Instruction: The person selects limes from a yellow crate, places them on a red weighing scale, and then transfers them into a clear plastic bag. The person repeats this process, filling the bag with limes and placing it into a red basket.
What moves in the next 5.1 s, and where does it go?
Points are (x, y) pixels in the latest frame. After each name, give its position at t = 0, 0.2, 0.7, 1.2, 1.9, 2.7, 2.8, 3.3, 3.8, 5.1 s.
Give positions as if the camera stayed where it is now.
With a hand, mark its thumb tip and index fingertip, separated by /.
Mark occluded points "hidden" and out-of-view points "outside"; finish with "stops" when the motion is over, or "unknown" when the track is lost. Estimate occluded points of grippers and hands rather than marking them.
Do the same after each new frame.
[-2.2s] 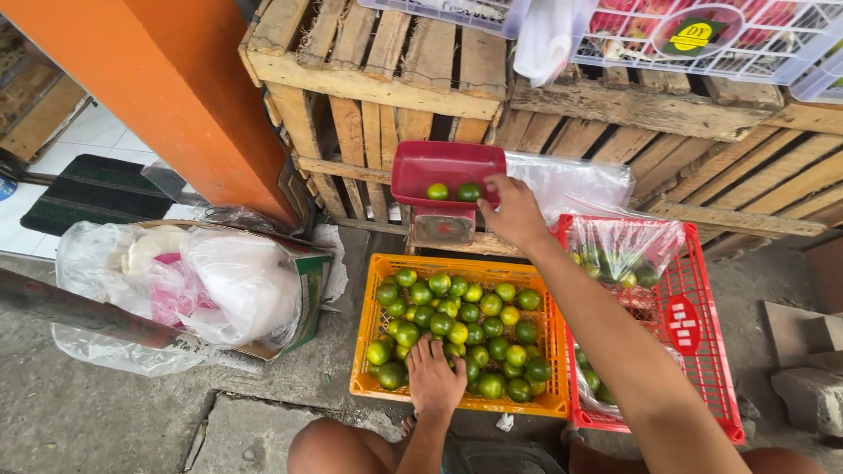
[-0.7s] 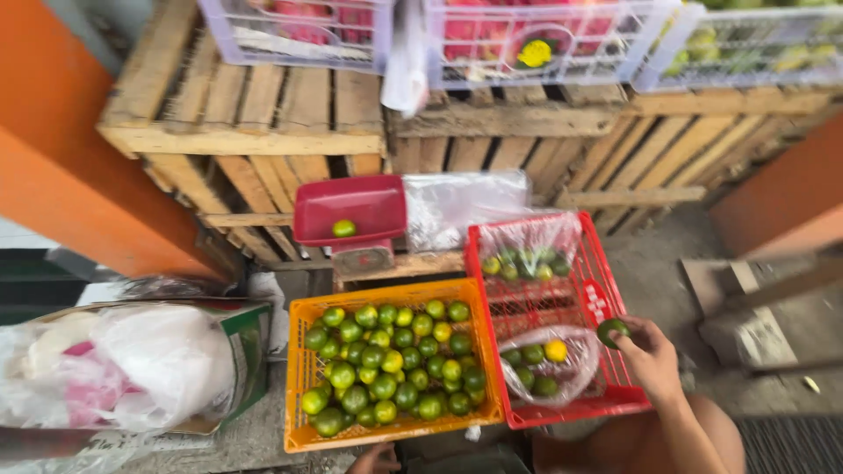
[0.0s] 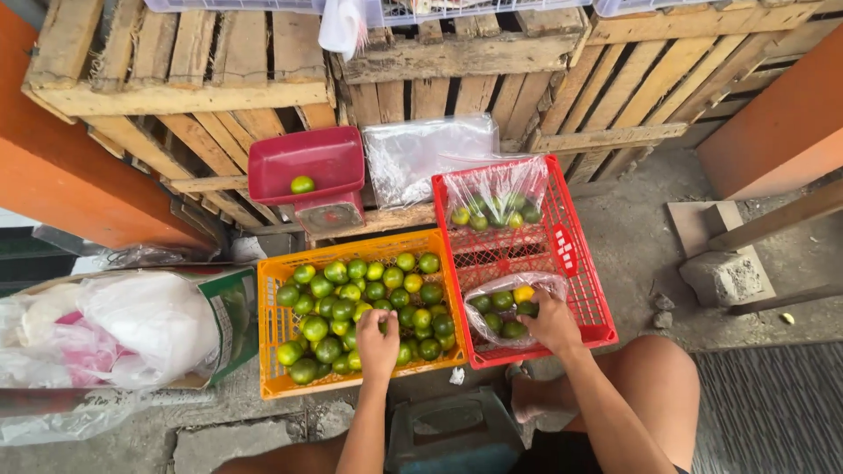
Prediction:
yellow-green lime: (302, 186) (302, 186) (302, 186) (302, 186) (287, 180) (513, 279) (519, 304) stops
left hand: (390, 313)/(391, 322) (403, 320)/(405, 318) (406, 325)/(406, 316) (342, 334)/(339, 323) (332, 334)/(332, 327) (338, 337)/(334, 328) (339, 340)/(336, 331) (339, 343)/(341, 336) (457, 302)/(464, 292) (472, 296)/(466, 282)
right hand: (523, 321)/(533, 303) (525, 316)/(531, 312) (520, 299)/(520, 296) (397, 224)/(395, 218) (280, 189)/(298, 168) (511, 284)/(514, 268) (516, 313)/(520, 295) (527, 307)/(520, 298) (554, 290)/(561, 265) (562, 300)/(550, 281)

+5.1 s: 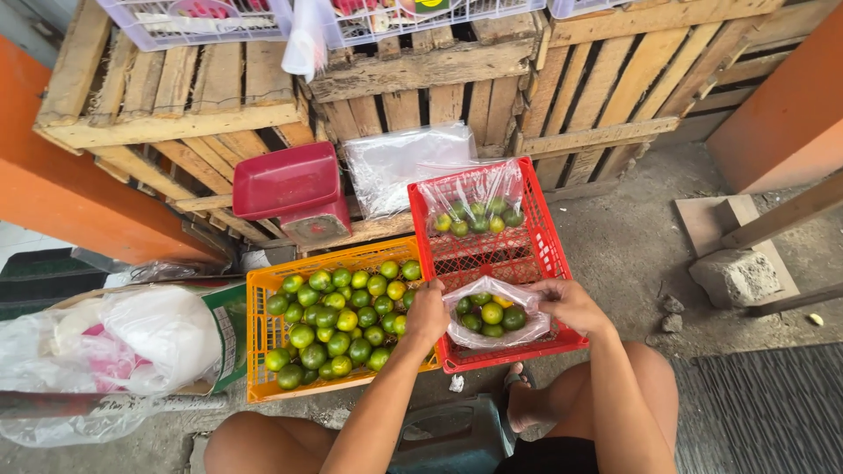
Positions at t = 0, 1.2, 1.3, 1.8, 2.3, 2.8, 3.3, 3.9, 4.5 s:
left hand: (446, 306)/(442, 292) (454, 321)/(443, 297) (439, 315)/(437, 299) (434, 314)/(436, 305) (440, 320)/(434, 322) (437, 317)/(431, 310) (439, 322)/(436, 317) (437, 318)/(441, 316) (431, 328)/(428, 318)
right hand: (535, 308)/(525, 289) (544, 310)/(539, 291) (553, 303)/(550, 288) (548, 300)/(538, 284) (550, 298)/(547, 278) (559, 295)/(554, 284) (540, 306)/(546, 298) (559, 302)/(553, 291) (546, 310)/(546, 308)

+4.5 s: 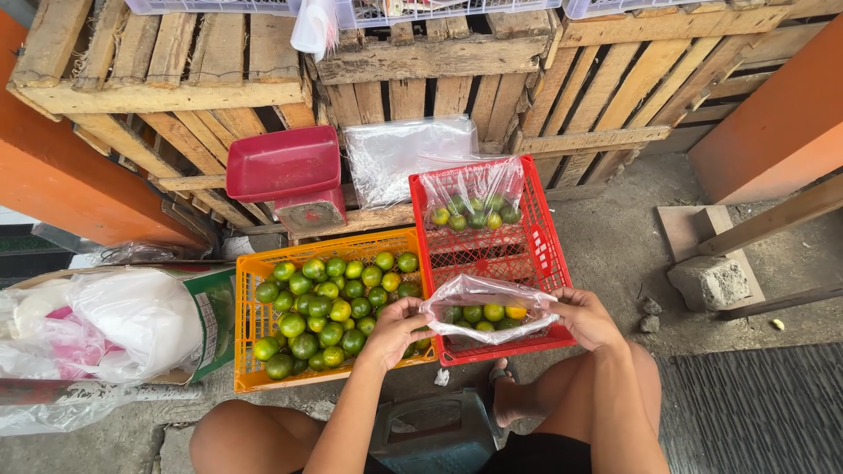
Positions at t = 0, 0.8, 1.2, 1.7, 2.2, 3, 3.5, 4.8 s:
clear plastic bag of limes: (491, 311) (495, 314) (495, 314) (493, 311) (499, 326) (488, 318) stops
left hand: (431, 318)/(428, 308) (426, 310)/(432, 302) (428, 310)/(433, 299) (420, 315)/(420, 304) (429, 341)/(433, 335) (410, 319)/(412, 315) (405, 306)/(408, 296) (411, 308)/(412, 311)
right hand: (544, 304)/(544, 302) (544, 297)/(543, 289) (570, 298)/(563, 288) (567, 296)/(568, 293) (557, 301)/(559, 293) (558, 305)/(558, 306) (581, 297)/(569, 292) (553, 306)/(547, 295)

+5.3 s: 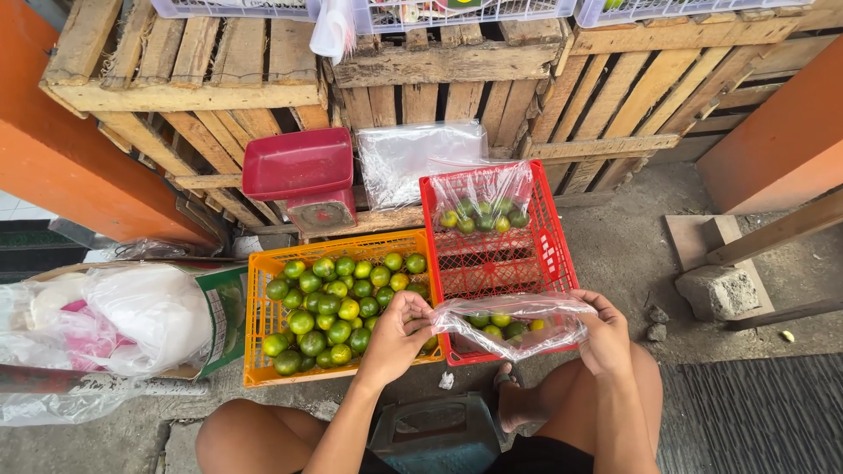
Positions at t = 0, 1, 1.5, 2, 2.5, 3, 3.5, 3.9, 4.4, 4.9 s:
clear plastic bag of limes: (507, 325) (497, 318) (498, 319) (499, 323) (505, 326) (499, 331) (502, 325) (504, 325) (508, 319) (508, 296)
left hand: (435, 331)/(426, 310) (436, 324)/(425, 323) (401, 313)/(401, 309) (404, 318)/(404, 314) (419, 321)/(417, 322) (413, 321)/(411, 321) (411, 324)/(410, 321) (411, 309)/(421, 298) (432, 334)/(422, 302) (440, 290)/(436, 296)
right hand: (573, 317)/(570, 292) (566, 306)/(570, 298) (599, 310)/(592, 290) (602, 319)/(593, 297) (594, 317)/(582, 298) (584, 337)/(573, 307) (596, 326)/(590, 299) (617, 320)/(610, 288) (563, 330)/(571, 304) (583, 293)/(579, 295)

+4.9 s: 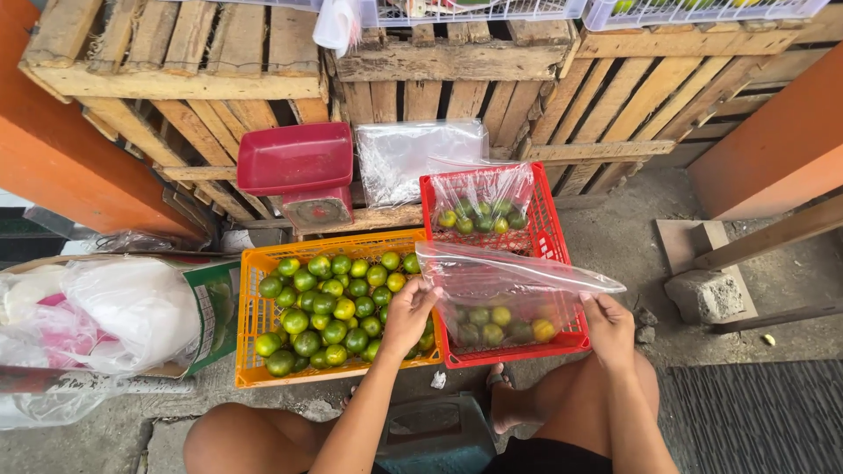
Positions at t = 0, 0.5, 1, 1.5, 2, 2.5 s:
clear plastic bag of limes: (508, 298) (514, 287) (526, 281) (522, 277) (523, 280) (520, 287)
left hand: (440, 290)/(436, 296) (446, 267)/(446, 268) (458, 299)/(455, 283) (452, 286)/(454, 268) (460, 280)/(464, 278) (439, 274)/(435, 262)
right hand: (582, 295)/(578, 298) (585, 290)/(581, 287) (600, 285)/(595, 283) (596, 283)/(591, 283) (593, 282)/(588, 284) (594, 269)/(589, 269)

